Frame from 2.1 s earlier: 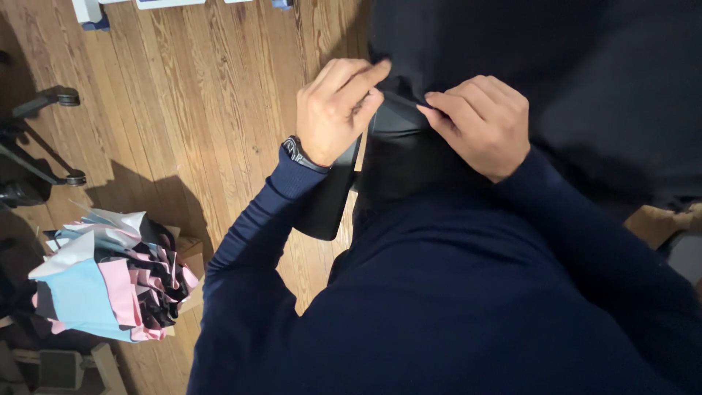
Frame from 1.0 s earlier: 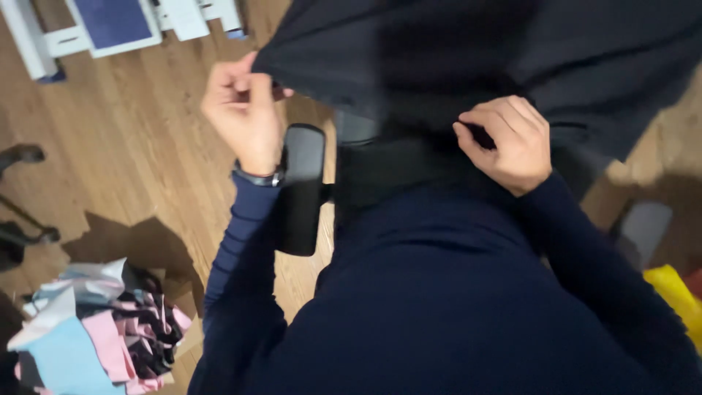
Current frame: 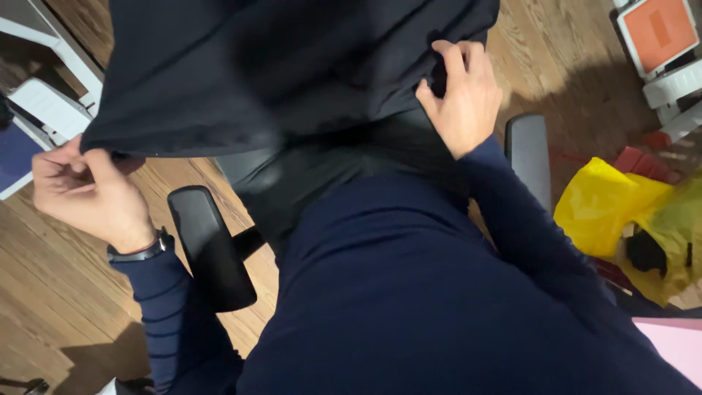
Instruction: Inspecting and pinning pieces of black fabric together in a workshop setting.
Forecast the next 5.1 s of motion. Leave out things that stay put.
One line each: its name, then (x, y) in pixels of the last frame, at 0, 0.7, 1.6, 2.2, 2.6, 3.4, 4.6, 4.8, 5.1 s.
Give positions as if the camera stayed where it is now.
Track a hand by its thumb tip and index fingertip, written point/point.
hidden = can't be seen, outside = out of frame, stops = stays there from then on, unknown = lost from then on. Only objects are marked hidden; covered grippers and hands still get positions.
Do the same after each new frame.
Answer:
black fabric garment: (296, 66) (312, 66) (327, 53) (329, 55) (330, 29) (329, 3) outside outside outside
left hand: (88, 148)/(88, 155) (138, 171)/(140, 175) (155, 160)/(156, 169) (111, 136)/(102, 141) (149, 26)/(145, 25) (184, 75)/(174, 34) (167, 29)/(168, 36) (152, 26)/(171, 32) (163, 65)/(176, 45)
right hand: (425, 81)/(439, 46) (499, 67)/(511, 61) (554, 43)/(564, 23) (562, 58)/(560, 45) outside/(514, 7) (288, 66)/(276, 22) (203, 70)/(212, 58) (204, 74)/(205, 64) (205, 83)/(199, 72)

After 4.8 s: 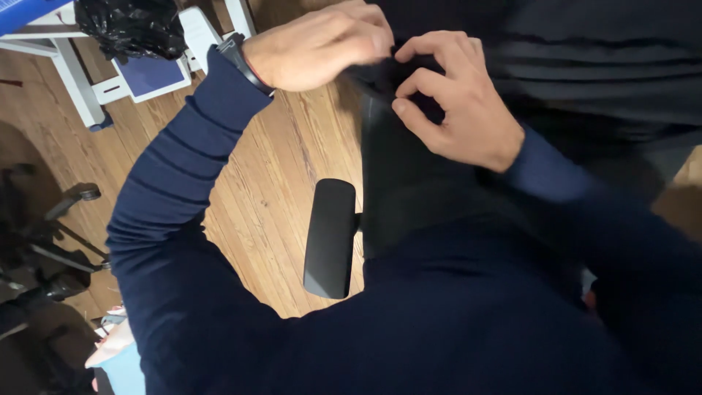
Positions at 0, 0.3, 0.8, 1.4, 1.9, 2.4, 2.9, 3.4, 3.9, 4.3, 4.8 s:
black fabric garment: (532, 55) (526, 55) (537, 51) (548, 52) (550, 49) (541, 57) (546, 64) (553, 66) (504, 67) (515, 82) (508, 81)
left hand: (372, 48)/(380, 52) (368, 89)/(383, 70) (377, 85)/(370, 76) (396, 75)/(381, 79) (387, 141)/(369, 108) (385, 130)/(379, 114) (378, 121)/(373, 111) (350, 101)/(344, 90) (305, 100)/(298, 93) (312, 106)/(302, 99) (322, 102)/(318, 96)
right hand: (399, 107)/(406, 99) (400, 120)/(401, 109) (423, 91)/(422, 85) (395, 114)/(406, 67) (398, 126)/(411, 105) (398, 132)/(409, 115) (411, 144)/(426, 111) (413, 130)/(431, 92) (567, 107)/(578, 76) (672, 125)/(692, 100) (692, 173)/(665, 148)

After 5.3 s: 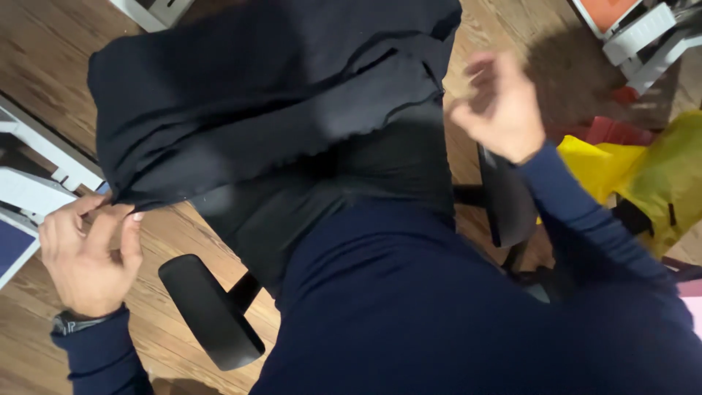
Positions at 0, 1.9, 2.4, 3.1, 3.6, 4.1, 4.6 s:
black fabric garment: (280, 93) outside outside (259, 136) (307, 143) (290, 116) (259, 135)
left hand: (134, 220)/(123, 220) outside unknown

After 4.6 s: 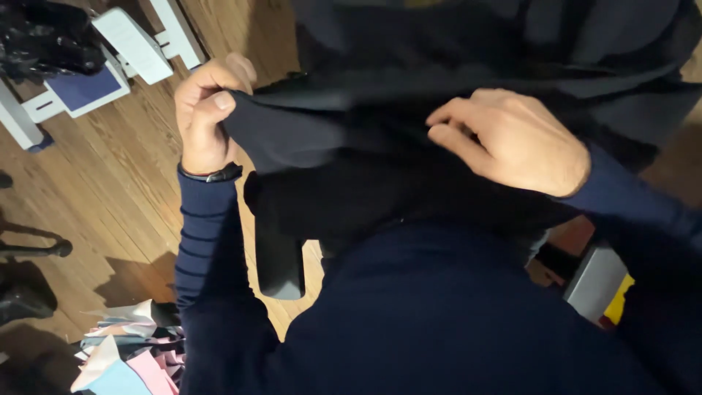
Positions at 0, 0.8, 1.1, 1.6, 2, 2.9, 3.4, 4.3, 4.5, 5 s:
black fabric garment: (428, 137) (429, 128) (429, 120) (427, 118) (434, 112) (436, 111) (425, 115) (400, 110) (392, 113) (371, 113)
left hand: (226, 96)/(236, 99) (226, 91)/(236, 92) (230, 75)/(247, 78) (266, 85)/(261, 81) (252, 69)/(249, 80) (299, 85)/(284, 57) (315, 57)/(311, 62) (291, 101)/(284, 69) (289, 122)/(282, 65) (260, 116)/(264, 50)
right hand: (436, 135)/(438, 121) (460, 118)/(468, 104) (458, 104)/(477, 84) (454, 116)/(453, 80) (459, 119)/(481, 91) (459, 83)/(472, 54) (465, 98)/(472, 86) (373, 105)/(371, 80) (327, 119)/(331, 83) (335, 94)/(337, 80)

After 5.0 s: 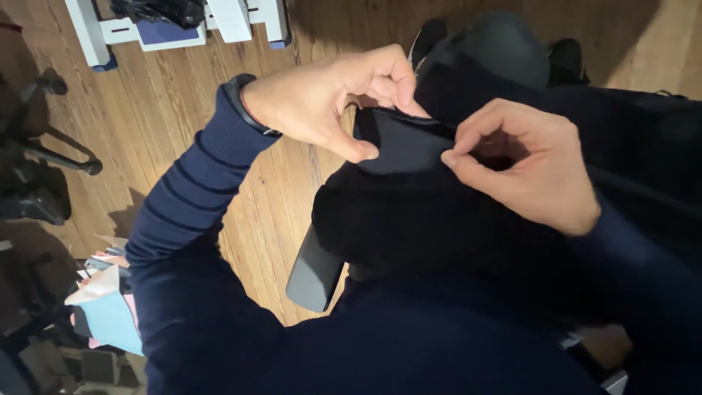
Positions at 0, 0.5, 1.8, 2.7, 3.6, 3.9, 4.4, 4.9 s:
black fabric garment: (488, 197) (482, 191) (490, 204) (506, 206) (529, 207) (521, 193) (537, 190) (533, 191)
left hand: (373, 160)/(407, 106) (398, 156)/(408, 113) (389, 172)/(389, 151) (408, 187)/(416, 164) (399, 133)/(396, 120) (402, 100)/(398, 94) (399, 103)/(395, 98) (397, 106)/(393, 99)
right hand: (451, 161)/(460, 150) (448, 139)/(465, 136) (430, 181)/(452, 159) (457, 193)/(484, 173) (571, 173)/(559, 152) (570, 133)/(575, 113) (585, 177)/(582, 166) (570, 176)/(589, 168)

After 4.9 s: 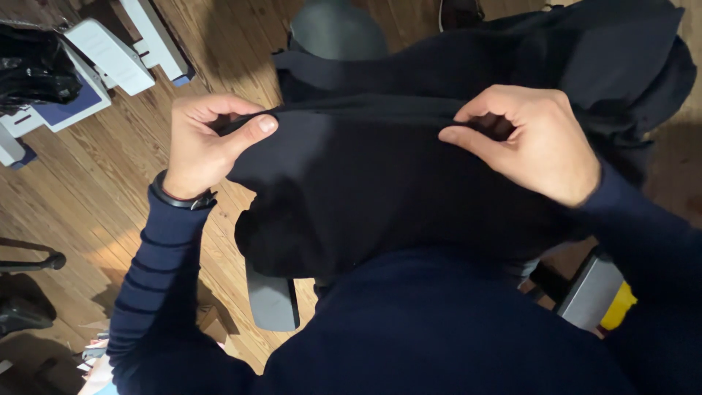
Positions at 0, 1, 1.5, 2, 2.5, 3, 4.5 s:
black fabric garment: (422, 159) (447, 177) (457, 170) (485, 171) (461, 168) (459, 164) outside
left hand: (270, 121)/(265, 115) (261, 103)/(256, 101) (266, 133)/(256, 126) (289, 223)/(299, 192) (274, 227)/(284, 199) (273, 216)/(280, 186) (685, 37)/(650, 31)
right hand: (447, 135)/(462, 120) (675, 150)/(682, 135) (642, 174)/(645, 128) (621, 198)/(623, 127) (613, 208)/(611, 173) (600, 196)/(614, 142) outside

